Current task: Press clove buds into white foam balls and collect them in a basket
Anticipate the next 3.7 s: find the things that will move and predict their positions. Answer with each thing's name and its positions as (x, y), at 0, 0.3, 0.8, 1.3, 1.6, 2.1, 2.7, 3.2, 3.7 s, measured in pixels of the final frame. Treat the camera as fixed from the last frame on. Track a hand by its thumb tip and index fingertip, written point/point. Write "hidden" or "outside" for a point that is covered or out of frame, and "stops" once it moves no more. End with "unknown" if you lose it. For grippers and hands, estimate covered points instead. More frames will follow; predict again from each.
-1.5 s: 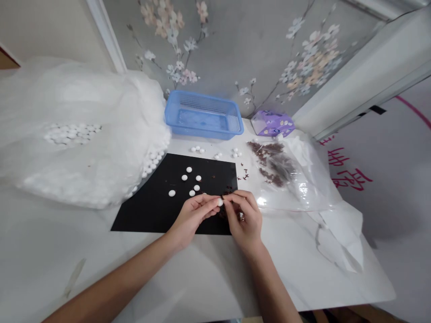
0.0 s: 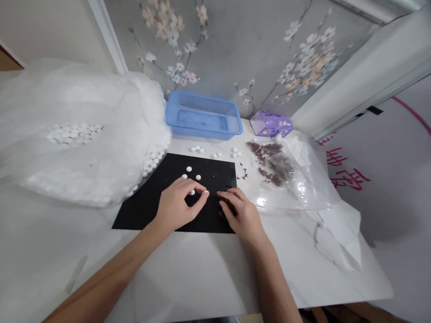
white foam ball: (207, 193) (205, 196) (194, 204) stops
white foam ball: hidden hidden hidden (229, 187) (227, 201) (224, 199) (222, 197) (221, 197) (190, 184)
brown clove bud: hidden hidden (226, 191) (239, 189) (235, 191) (227, 195) (223, 197) (222, 196) hidden
left hand: (208, 194)/(207, 194) (203, 198)/(203, 199) (210, 164)/(212, 162) (230, 187)/(229, 181) (228, 201)/(228, 200) (225, 201)/(226, 199) (221, 198)/(222, 199) (220, 198)/(222, 199) (191, 186)/(192, 184)
right hand: (225, 202)/(218, 194) (223, 198)/(217, 198) (231, 196)/(226, 194) (242, 194)/(239, 191) (240, 195)/(236, 193) (232, 197)/(228, 197) (226, 202)/(224, 195) (225, 201)/(222, 197) (233, 197)/(233, 195)

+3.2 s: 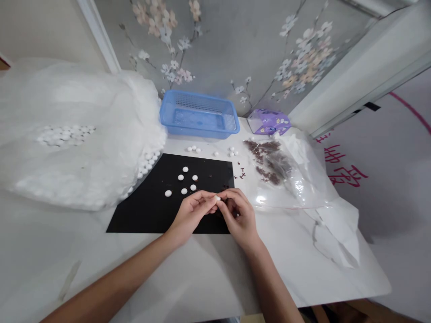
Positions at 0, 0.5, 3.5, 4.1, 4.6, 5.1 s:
white foam ball: (218, 198) (186, 186) (166, 207) stops
white foam ball: hidden hidden hidden hidden (82, 218) (171, 197)
left hand: (217, 199)/(219, 200) (186, 188)/(188, 185) unknown
right hand: (221, 202)/(218, 198) (230, 198)/(229, 195) (212, 194)/(210, 191) (214, 205)/(207, 204) (202, 216)/(195, 216) (199, 210)/(194, 218)

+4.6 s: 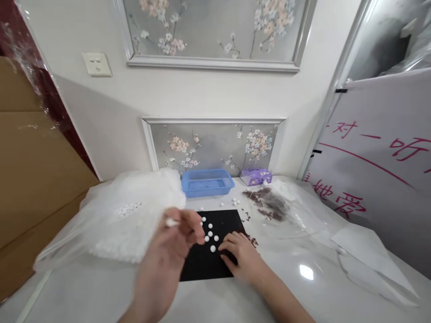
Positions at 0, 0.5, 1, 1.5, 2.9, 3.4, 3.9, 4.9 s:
white foam ball: (170, 222) (201, 234) (214, 238) (213, 237) (212, 232) (203, 240) stops
left hand: (181, 227)/(193, 227) (202, 234)/(200, 225) (214, 238)/(214, 234) (212, 236)/(213, 232) (212, 236)/(213, 235) (202, 240)/(206, 236) (203, 205)/(204, 202) (227, 241)/(228, 239)
right hand: (226, 251)/(220, 252) (222, 243)/(220, 252) (219, 226)/(220, 232) (216, 231)/(217, 238) (220, 228)/(222, 233) (233, 243)/(231, 244) (232, 234)/(229, 238) (232, 224)/(232, 229)

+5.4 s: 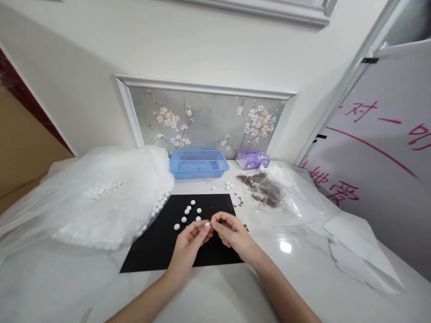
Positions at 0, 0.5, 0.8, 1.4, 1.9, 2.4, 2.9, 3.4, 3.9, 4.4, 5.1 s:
white foam ball: (208, 224) (206, 224) (206, 226) (173, 215) stops
white foam ball: (189, 207) (189, 207) (189, 207) (189, 207) (190, 209) (200, 210) (210, 220) (209, 222) (209, 224) (199, 220) (187, 217)
brown clove bud: hidden hidden hidden hidden hidden (214, 215) (214, 221) (213, 223) (211, 226) hidden hidden
left hand: (209, 226)/(211, 224) (208, 227)/(210, 226) (208, 229)/(210, 227) (174, 216)/(179, 214) (192, 207)/(191, 207) (199, 213)/(200, 205) (209, 223)/(210, 217) (208, 225)/(210, 218) (207, 228)/(209, 223) (198, 224)/(200, 221) (187, 213)/(186, 217)
right hand: (211, 220)/(214, 227) (210, 221)/(215, 228) (209, 223)/(214, 228) (224, 229)/(223, 230) (227, 225)/(220, 226) (217, 218)/(216, 218) (217, 220)/(227, 217) (215, 223)/(226, 223) (213, 225)/(225, 227) (214, 218)/(224, 225) (225, 207)/(232, 222)

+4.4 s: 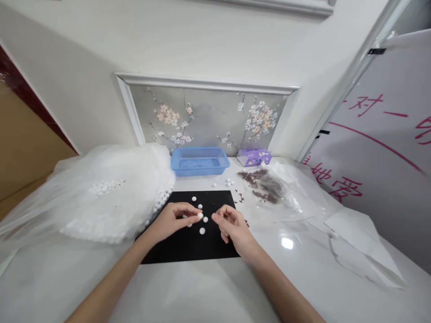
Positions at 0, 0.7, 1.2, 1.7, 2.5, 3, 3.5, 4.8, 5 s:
white foam ball: (200, 215) (188, 213) (190, 212) hidden hidden hidden hidden hidden hidden
handful of white foam balls: hidden (195, 216) (195, 216) (201, 209) (202, 205) (199, 156) (197, 162) stops
white foam ball: hidden hidden hidden hidden hidden (180, 204) (180, 204) (189, 161) hidden
left hand: (199, 219)/(201, 216) (188, 209)/(187, 213) (197, 244)/(191, 199) (211, 212)/(207, 203) (207, 206)/(203, 206) (203, 157)/(199, 159) (192, 157)/(192, 156) (191, 163)/(190, 163) (190, 168)/(190, 171)
right hand: (214, 213)/(224, 220) (225, 202)/(232, 217) (224, 203)/(232, 218) (223, 204)/(231, 219) (221, 206)/(229, 220) (218, 208)/(227, 222) (210, 221)/(214, 231) (214, 220)/(219, 228) (214, 221)/(218, 228)

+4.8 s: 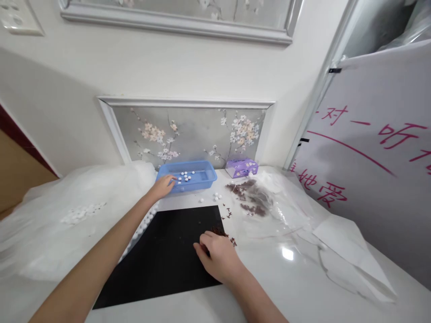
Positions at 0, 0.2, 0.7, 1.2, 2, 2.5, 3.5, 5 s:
white foam ball: (201, 200) (201, 200) (202, 200) (196, 216) (195, 233) (200, 235) (197, 235) (192, 177)
brown clove bud: hidden hidden hidden hidden (208, 230) (205, 230) (200, 234) hidden
left hand: (177, 181)/(177, 180) (176, 186)/(177, 189) (197, 205)/(202, 198) (196, 216)/(197, 213) (197, 234)/(197, 228) (201, 237)/(203, 234) (197, 235)/(200, 236) (194, 186)/(197, 182)
right hand: (199, 244)/(204, 253) (199, 244)/(204, 253) (206, 253)/(204, 249) (214, 248)/(204, 250) (211, 231)/(207, 235) (209, 231)/(206, 235) (202, 238)/(198, 238) (211, 239)/(202, 240)

